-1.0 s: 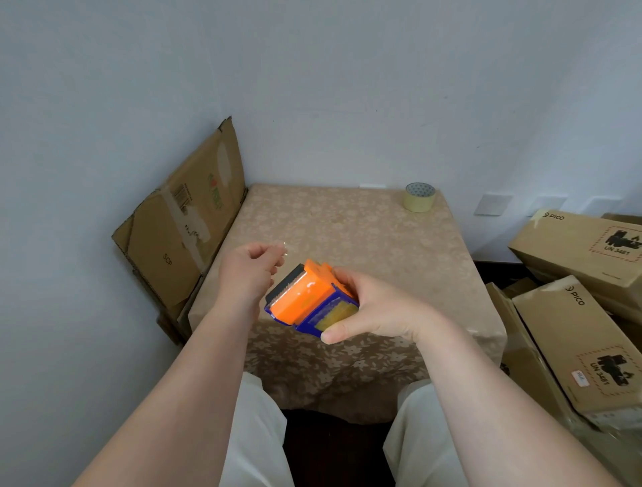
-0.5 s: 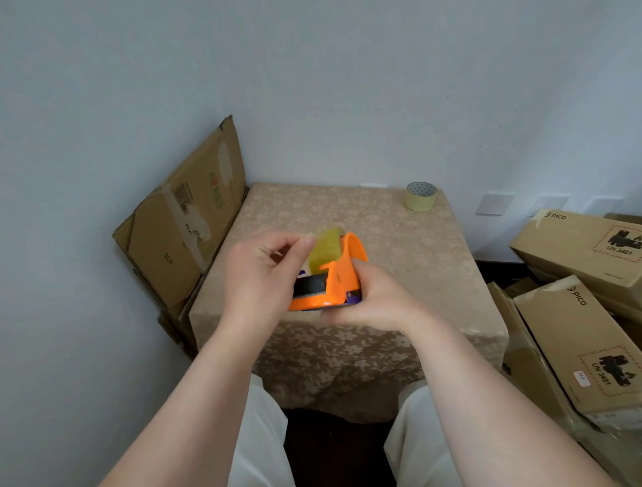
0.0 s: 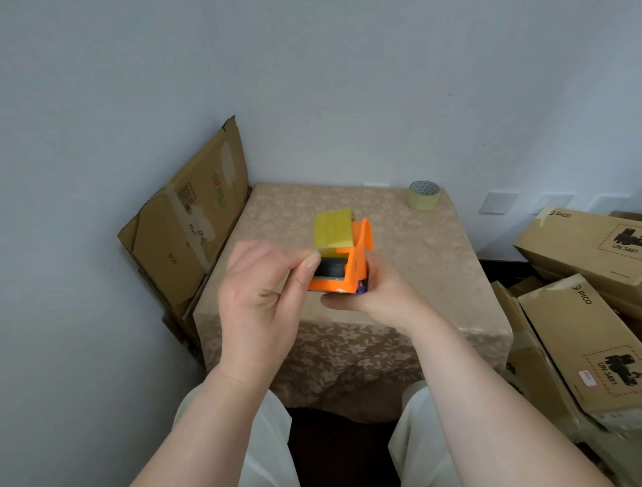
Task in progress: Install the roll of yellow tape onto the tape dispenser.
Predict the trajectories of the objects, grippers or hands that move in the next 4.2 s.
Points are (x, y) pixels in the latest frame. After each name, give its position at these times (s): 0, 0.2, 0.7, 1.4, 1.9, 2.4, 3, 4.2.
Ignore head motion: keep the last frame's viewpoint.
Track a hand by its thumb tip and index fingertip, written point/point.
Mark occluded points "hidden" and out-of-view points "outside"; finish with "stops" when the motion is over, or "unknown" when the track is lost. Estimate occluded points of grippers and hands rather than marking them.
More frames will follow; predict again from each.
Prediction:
orange and blue tape dispenser with yellow tape roll: (339, 255) (336, 255) (336, 265) (328, 262) (330, 261) (331, 257) (334, 243) (329, 245)
left hand: (309, 251)/(317, 258) (307, 250)/(313, 255) (312, 231)/(315, 234) (290, 208)/(308, 221) (309, 224)/(325, 210) (299, 228)/(320, 214) (300, 215)/(311, 208) (305, 229)/(317, 222)
right hand: (320, 301)/(321, 263) (320, 306)/(316, 265) (322, 308)/(319, 276) (325, 307)/(324, 270) (325, 306)/(320, 267) (324, 304)/(321, 266) (318, 283)/(324, 241) (312, 290)/(314, 254)

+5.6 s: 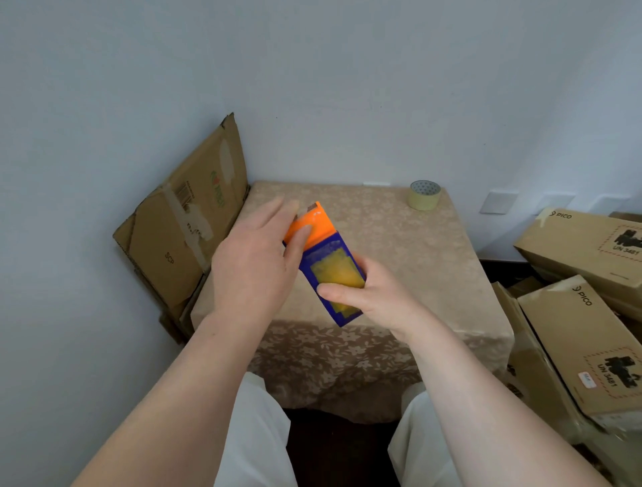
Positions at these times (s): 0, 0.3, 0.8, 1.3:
orange and blue tape dispenser with yellow tape roll: (328, 264) (334, 251) (334, 226) (341, 225)
left hand: (307, 225)/(294, 201) (306, 228)/(272, 183) (341, 253)/(335, 245) (339, 247)/(345, 238)
right hand: (315, 289)/(316, 267) (325, 251)/(327, 250) (354, 217)/(334, 229) (347, 235)/(349, 228)

